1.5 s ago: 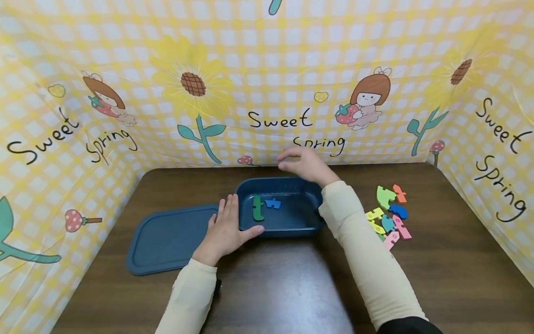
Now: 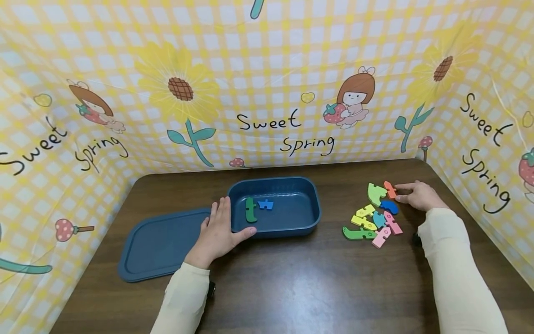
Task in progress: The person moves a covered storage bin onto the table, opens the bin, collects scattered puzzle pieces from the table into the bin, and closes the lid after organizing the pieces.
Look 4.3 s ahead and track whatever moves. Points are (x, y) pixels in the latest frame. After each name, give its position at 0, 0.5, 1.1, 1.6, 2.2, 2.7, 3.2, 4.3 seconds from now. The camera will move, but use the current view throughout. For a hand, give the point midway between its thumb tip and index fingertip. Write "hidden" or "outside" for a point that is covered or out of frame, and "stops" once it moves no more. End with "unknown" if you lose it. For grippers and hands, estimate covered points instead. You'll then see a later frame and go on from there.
orange puzzle piece: (390, 190) (390, 190) (391, 192) (392, 192) (394, 192) (391, 185) (383, 184) (372, 181)

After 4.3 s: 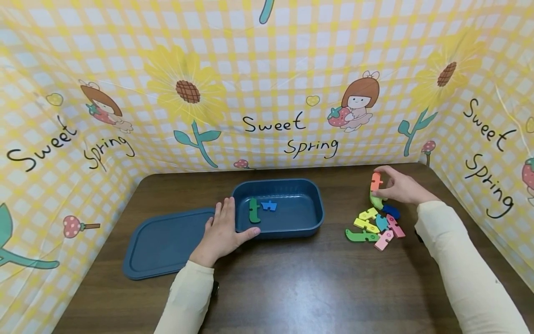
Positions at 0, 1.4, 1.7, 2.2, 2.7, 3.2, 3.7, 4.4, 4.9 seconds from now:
orange puzzle piece: (375, 183) (334, 183) (322, 184) (302, 190) (291, 192) (284, 198) (284, 199) (283, 200) (286, 206)
right hand: (361, 181) (321, 183) (309, 185) (289, 190) (278, 192) (273, 199) (272, 199) (271, 199) (275, 189)

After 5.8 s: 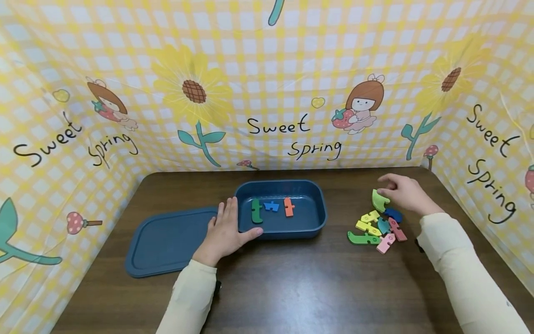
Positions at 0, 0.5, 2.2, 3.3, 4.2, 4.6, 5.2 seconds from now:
rounded dark blue puzzle piece: (394, 215) (392, 212) (386, 201) (364, 198) (339, 191) (329, 190) (308, 188)
right hand: (366, 186) (384, 210) (376, 205) (354, 203) (330, 196) (320, 195) (299, 193)

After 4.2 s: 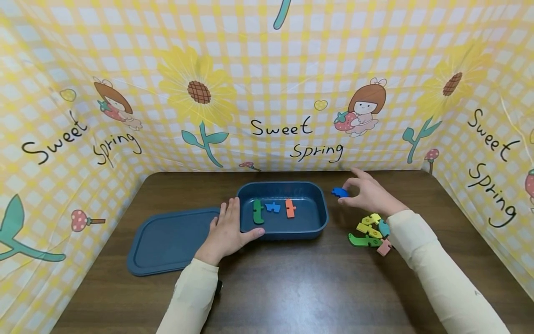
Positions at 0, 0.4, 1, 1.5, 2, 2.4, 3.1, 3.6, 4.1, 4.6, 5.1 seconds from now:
rounded dark blue puzzle piece: (340, 193) (331, 192) (310, 190) (303, 188) (311, 189) (311, 190) (308, 189) (304, 206) stops
right hand: (331, 197) (322, 196) (301, 194) (295, 193) (302, 194) (302, 194) (300, 194) (308, 190) (340, 190) (369, 208) (373, 227)

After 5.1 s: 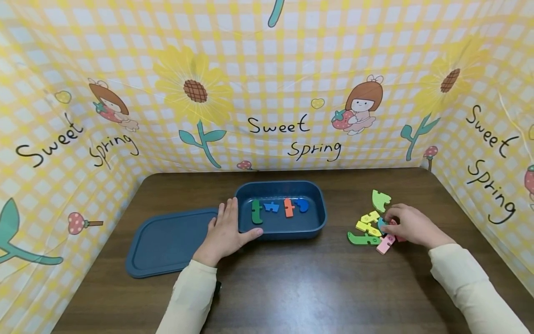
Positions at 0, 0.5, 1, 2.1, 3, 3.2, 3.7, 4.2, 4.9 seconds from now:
teal puzzle piece: (382, 225) (385, 223) (383, 223) (385, 214) (370, 207) (366, 207) (354, 203) (339, 201) (317, 202)
right hand: (372, 226) (374, 224) (373, 227) (374, 216) (363, 209) (359, 208) (347, 205) (332, 204) (310, 203)

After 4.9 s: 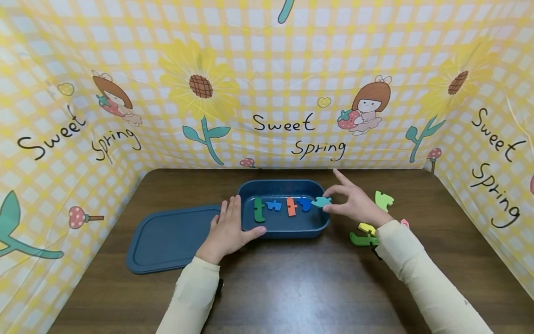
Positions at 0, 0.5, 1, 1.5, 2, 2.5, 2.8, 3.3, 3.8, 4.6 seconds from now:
teal puzzle piece: (321, 201) (311, 203) (309, 204) (309, 217) stops
right hand: (314, 203) (304, 204) (301, 204) (302, 204) (319, 194) (351, 194) (375, 201) (383, 203) (390, 217) (401, 233)

